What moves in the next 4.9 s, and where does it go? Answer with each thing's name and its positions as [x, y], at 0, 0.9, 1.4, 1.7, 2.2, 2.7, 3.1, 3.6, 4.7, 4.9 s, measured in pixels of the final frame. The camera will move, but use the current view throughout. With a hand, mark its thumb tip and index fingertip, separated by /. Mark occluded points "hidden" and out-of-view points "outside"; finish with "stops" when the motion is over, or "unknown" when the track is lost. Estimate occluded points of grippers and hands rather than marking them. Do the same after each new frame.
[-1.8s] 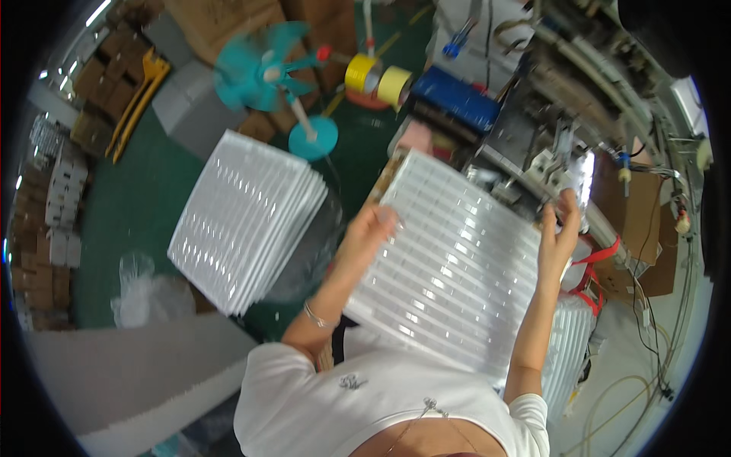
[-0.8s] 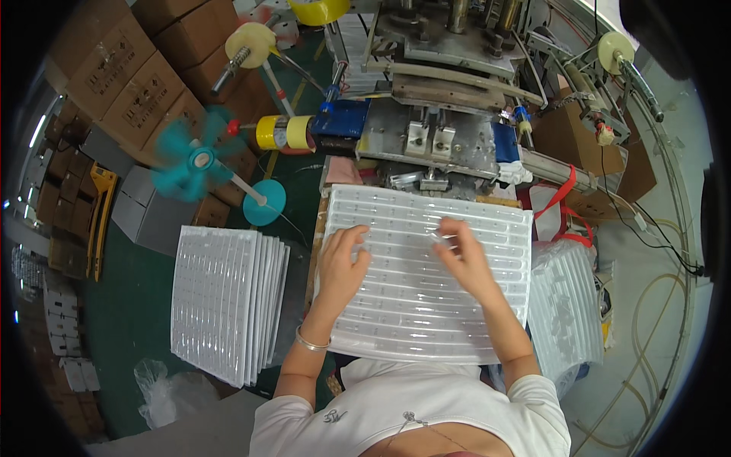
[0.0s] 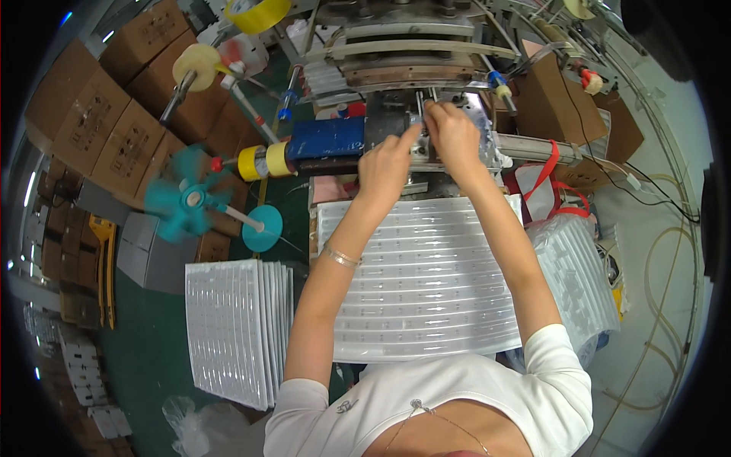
small clear plastic tube: [416, 123] [326, 347] hidden hidden hidden hidden hidden hidden hidden hidden
small clear plastic tube: [428, 110] hidden hidden hidden [425, 114] [279, 311] [311, 316] [301, 297] hidden hidden
small clear plastic tube: hidden [381, 347] [405, 301] [452, 259] [477, 159] [428, 113] [428, 113] hidden [403, 168] [394, 330]
small clear plastic tube: hidden hidden hidden hidden hidden hidden hidden [394, 342] [443, 128] [431, 115]
left hand: [407, 156]/[415, 134] [335, 363]/[334, 347] [357, 358]/[362, 345] [342, 343]/[344, 331] [435, 130]/[432, 114] [272, 298]/[274, 293] [315, 304]/[319, 301] [313, 299]/[314, 296] [413, 184]/[412, 165] [402, 347]/[414, 343]
right hand: [428, 124]/[427, 112] [395, 353]/[381, 350] [407, 312]/[402, 296] [449, 269]/[447, 259] [469, 163]/[474, 148] [440, 119]/[443, 105] [410, 334]/[396, 327] [407, 359]/[398, 354] [440, 139]/[441, 123] [428, 130]/[432, 113]

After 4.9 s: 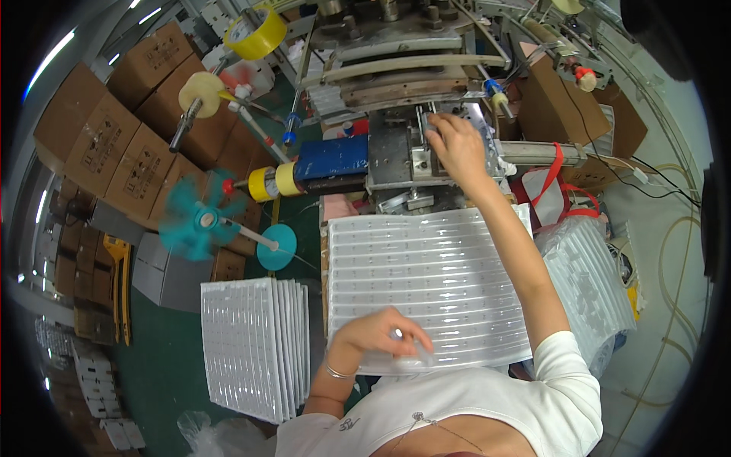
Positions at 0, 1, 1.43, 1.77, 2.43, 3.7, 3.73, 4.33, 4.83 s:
small clear plastic tube: [402, 336] [385, 362] hidden hidden hidden hidden hidden hidden hidden
small clear plastic tube: [429, 122] hidden hidden [410, 125] [404, 348] hidden hidden hidden hidden
small clear plastic tube: hidden [432, 353] [470, 270] [490, 222] [435, 122] hidden hidden [421, 118] [382, 252]
small clear plastic tube: hidden hidden hidden hidden hidden [454, 249] [458, 245] [477, 162] [434, 126]
left hand: [412, 353]/[423, 349] [387, 365]/[386, 352] [402, 363]/[411, 347] [431, 205]/[424, 179] [417, 351]/[425, 341] [411, 316]/[415, 307] [409, 306]/[412, 297] [436, 140]/[427, 126] [387, 255]/[380, 244]
right hand: [429, 137]/[432, 120] [444, 363]/[437, 359] [474, 283]/[473, 273] [485, 234]/[484, 213] [432, 135]/[438, 121] [449, 260]/[450, 250] [453, 255]/[454, 246] [470, 171]/[472, 153] [434, 141]/[436, 127]

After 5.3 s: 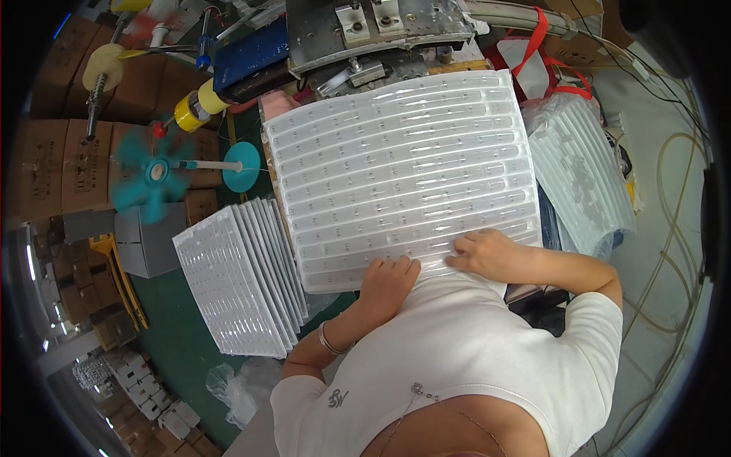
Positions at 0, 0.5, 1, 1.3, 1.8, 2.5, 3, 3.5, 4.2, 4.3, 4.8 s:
small clear plastic tube: outside outside outside [351, 3] [407, 225] [462, 255] hidden hidden hidden hidden hidden
small clear plastic tube: [453, 252] [457, 135] [465, 84] [400, 5] outside hidden hidden outside [451, 209] [456, 201] [399, 170]
small clear plastic tube: hidden hidden hidden hidden hidden [483, 246] [505, 110] [430, 15] outside stops
left hand: [407, 278]/[414, 263] [363, 203]/[370, 180] [333, 46]/[320, 22] [360, 22]/outside [413, 232]/[405, 209] [447, 270]/[455, 263] [388, 197]/[388, 177] [367, 3]/outside [461, 209]/[455, 194] [456, 207]/[454, 190] [398, 179]/[409, 162]
right hand: [466, 265]/[456, 259] [458, 160]/[456, 140] [460, 95]/[454, 74] [395, 18]/outside [416, 41]/[421, 13] [492, 261]/[486, 254] [499, 120]/[504, 108] [427, 23]/[425, 6] [478, 58]/[479, 40] [518, 96]/[516, 84] [517, 245]/[501, 238]

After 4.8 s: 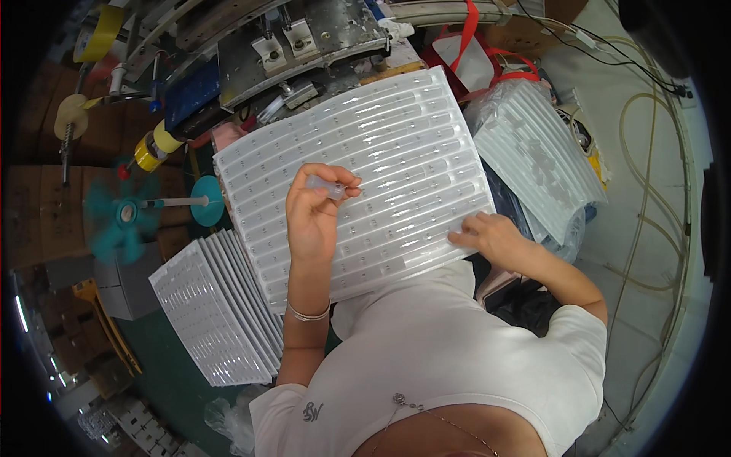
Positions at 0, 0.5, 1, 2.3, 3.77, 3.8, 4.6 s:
small clear plastic tube: [282, 14] [278, 14] [274, 14] [366, 163] hidden hidden hidden
small clear plastic tube: [460, 232] [418, 128] [347, 15] hidden [341, 184] [346, 188] [435, 252]
small clear plastic tube: hidden hidden hidden [481, 220] [282, 9] [282, 9] hidden
left hand: [332, 195]/[341, 177] [275, 125]/[277, 108] [299, 35]/[287, 24] [391, 161]/[379, 134] [350, 186]/[341, 162] [358, 192]/[349, 168] [426, 267]/[437, 250]
right hand: [476, 241]/[457, 236] [414, 154]/[411, 130] [340, 24]/[336, 9] [489, 230]/[481, 222] [298, 25]/[297, 3] [307, 28]/[308, 2] [539, 155]/[538, 145]

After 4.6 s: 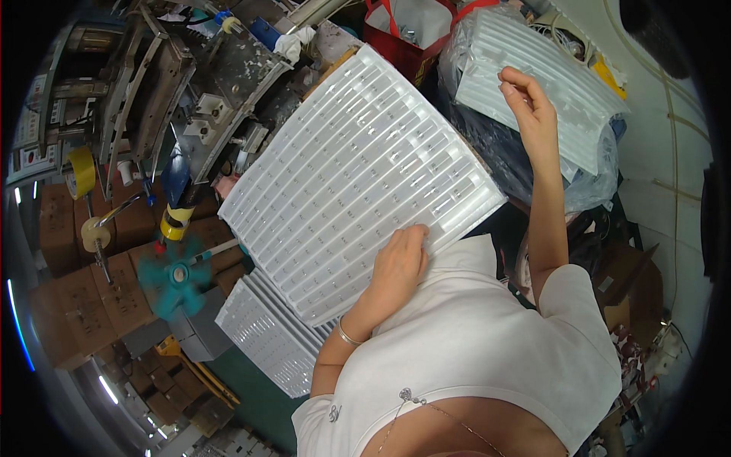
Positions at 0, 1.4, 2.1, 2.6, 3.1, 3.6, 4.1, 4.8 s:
small clear plastic tube: hidden hidden [457, 176] [444, 215] hidden hidden hidden hidden
plastic bag of white trays: [537, 97] [537, 97] [537, 97] [537, 97] [523, 88] [533, 65] [533, 78] [547, 70]
left hand: [424, 252]/[427, 233] [283, 126]/[257, 110] [445, 189]/[442, 164] [451, 229]/[452, 213] [442, 237]/[442, 220] [308, 324]/[292, 325] [317, 307]/[299, 302] [318, 310]/[303, 307]
right hand: [504, 88]/[501, 75] [517, 106]/[513, 93] [520, 111]/[517, 98] [507, 127]/[503, 115] [559, 89]/[561, 77] [548, 102]/[547, 87] [536, 62]/[542, 49] [560, 111]/[564, 107]

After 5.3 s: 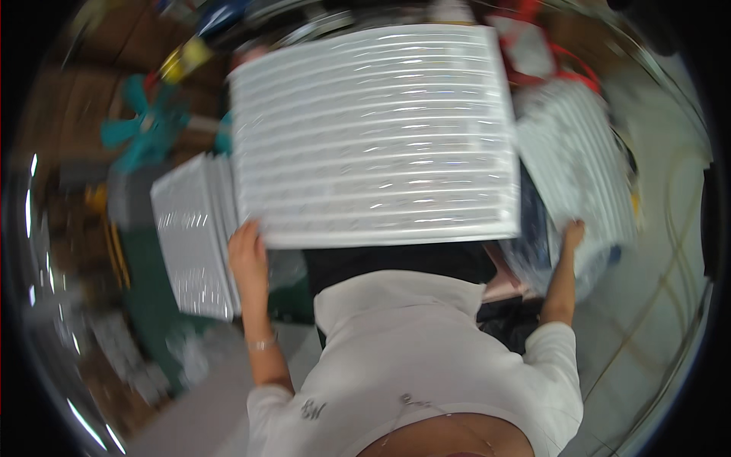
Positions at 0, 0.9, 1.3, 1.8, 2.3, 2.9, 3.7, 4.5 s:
plastic bag of white trays: [571, 171] [550, 181] [552, 181] [550, 181] [546, 182] [540, 184] [540, 184] [571, 178]
cream handbag: hidden [623, 158] [623, 158] [623, 158] [623, 158] [623, 158] [626, 172] [625, 177]
coiled white cable: hidden [621, 154] [621, 154] [621, 154] [621, 154] [621, 154] [621, 154] [618, 177]
left hand: [257, 240]/[254, 222] [530, 128]/[533, 119] [513, 130]/[501, 115] [513, 115]/[507, 112] [527, 106]/[525, 101] [523, 111]/[517, 100] [518, 115]/[514, 104] [607, 185]/[594, 173]
right hand: [571, 220]/[576, 220] [603, 241]/[607, 252] [598, 244]/[592, 253] [596, 249]/[588, 254] [576, 267]/[568, 274] [622, 190]/[630, 177] [669, 175]/[668, 176] [670, 197]/[668, 194]

